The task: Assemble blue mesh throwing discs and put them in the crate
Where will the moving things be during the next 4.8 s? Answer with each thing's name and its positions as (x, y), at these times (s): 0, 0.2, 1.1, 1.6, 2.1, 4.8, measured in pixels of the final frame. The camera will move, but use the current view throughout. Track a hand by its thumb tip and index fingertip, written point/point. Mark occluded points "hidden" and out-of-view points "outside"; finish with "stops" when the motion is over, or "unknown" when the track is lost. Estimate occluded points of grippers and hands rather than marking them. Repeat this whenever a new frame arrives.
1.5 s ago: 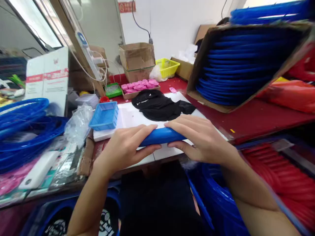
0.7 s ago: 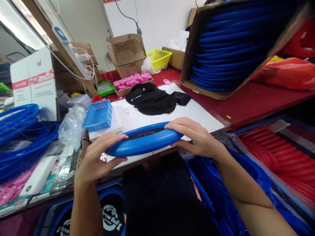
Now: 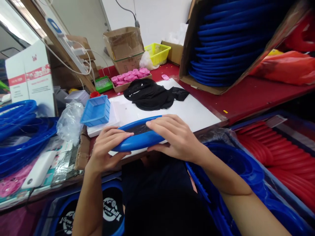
blue throwing disc with black mesh: (140, 133) (141, 130) (147, 120) (152, 133) (154, 139) (126, 120)
left hand: (130, 151)/(131, 135) (123, 144)/(124, 131) (135, 124)/(126, 107) (140, 112)/(133, 118) (142, 116)/(135, 123) unknown
right hand: (150, 146)/(148, 127) (160, 136)/(154, 125) (158, 115)/(157, 100) (151, 99)/(155, 108) (150, 107)/(156, 112) (146, 106)/(151, 112)

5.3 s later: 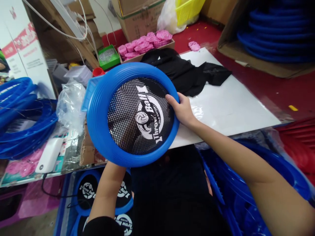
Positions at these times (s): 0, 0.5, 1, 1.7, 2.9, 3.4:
blue throwing disc with black mesh: (135, 114) (146, 96) (150, 92) (164, 106) (167, 104) (159, 96)
right hand: (165, 95)/(171, 103) (179, 87)/(182, 95) (184, 84)/(186, 92) (190, 85)/(191, 73) (204, 78)/(209, 63) (213, 74)/(187, 80)

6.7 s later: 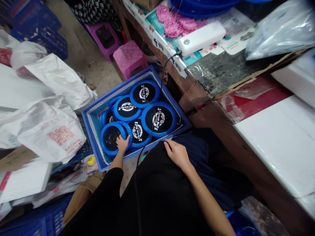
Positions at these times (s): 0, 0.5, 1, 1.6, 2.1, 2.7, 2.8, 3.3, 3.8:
blue throwing disc with black mesh: (113, 138) (114, 138) (116, 135) (117, 137) (114, 134) (110, 129) (113, 132) (113, 144) hidden
left hand: (128, 136)/(120, 135) (127, 139)/(123, 130) (121, 139)/(120, 131) (118, 146)/(116, 132) (111, 144)/(109, 134) (106, 137)/(104, 128) (109, 142)/(108, 132) (120, 157)/(119, 152) unknown

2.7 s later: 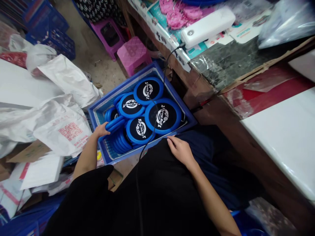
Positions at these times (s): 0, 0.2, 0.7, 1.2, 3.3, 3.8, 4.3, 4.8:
blue throwing disc with black mesh: (113, 125) (116, 127) (116, 139) hidden (118, 138) stops
left hand: (110, 133)/(109, 124) (114, 137)/(112, 128) (124, 152)/(123, 147) unknown

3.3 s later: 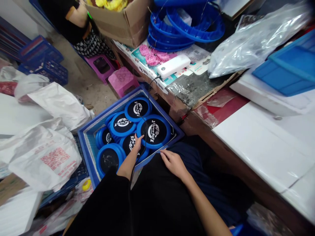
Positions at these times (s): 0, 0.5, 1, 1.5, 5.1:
left hand: (144, 134)/(144, 133) (139, 140)/(138, 139) (136, 142)/(134, 139) (131, 136)/(127, 127) outside

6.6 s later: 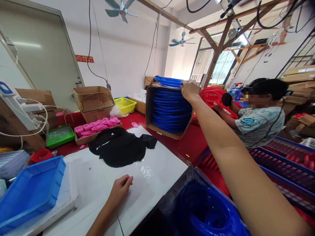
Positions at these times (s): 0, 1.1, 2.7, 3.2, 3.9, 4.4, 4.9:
blue plastic ring half with wiring: hidden (208, 213) (121, 154) (66, 153) (104, 141) (110, 146) (116, 152)
smooth blue plastic ring half: hidden hidden (200, 225) (206, 219) (215, 200) (197, 164) (185, 163)
left hand: (133, 176)/(129, 186) (136, 179)/(134, 188) (102, 165)/(101, 169) (74, 164)/(82, 162) (90, 167)/(92, 172) (92, 167)/(96, 170) unknown
right hand: (181, 84)/(182, 84) (197, 220)/(198, 218) (154, 195)/(152, 182) (190, 218)/(190, 206) (200, 220)/(199, 209) (189, 181)/(187, 172) (175, 176)/(173, 168)

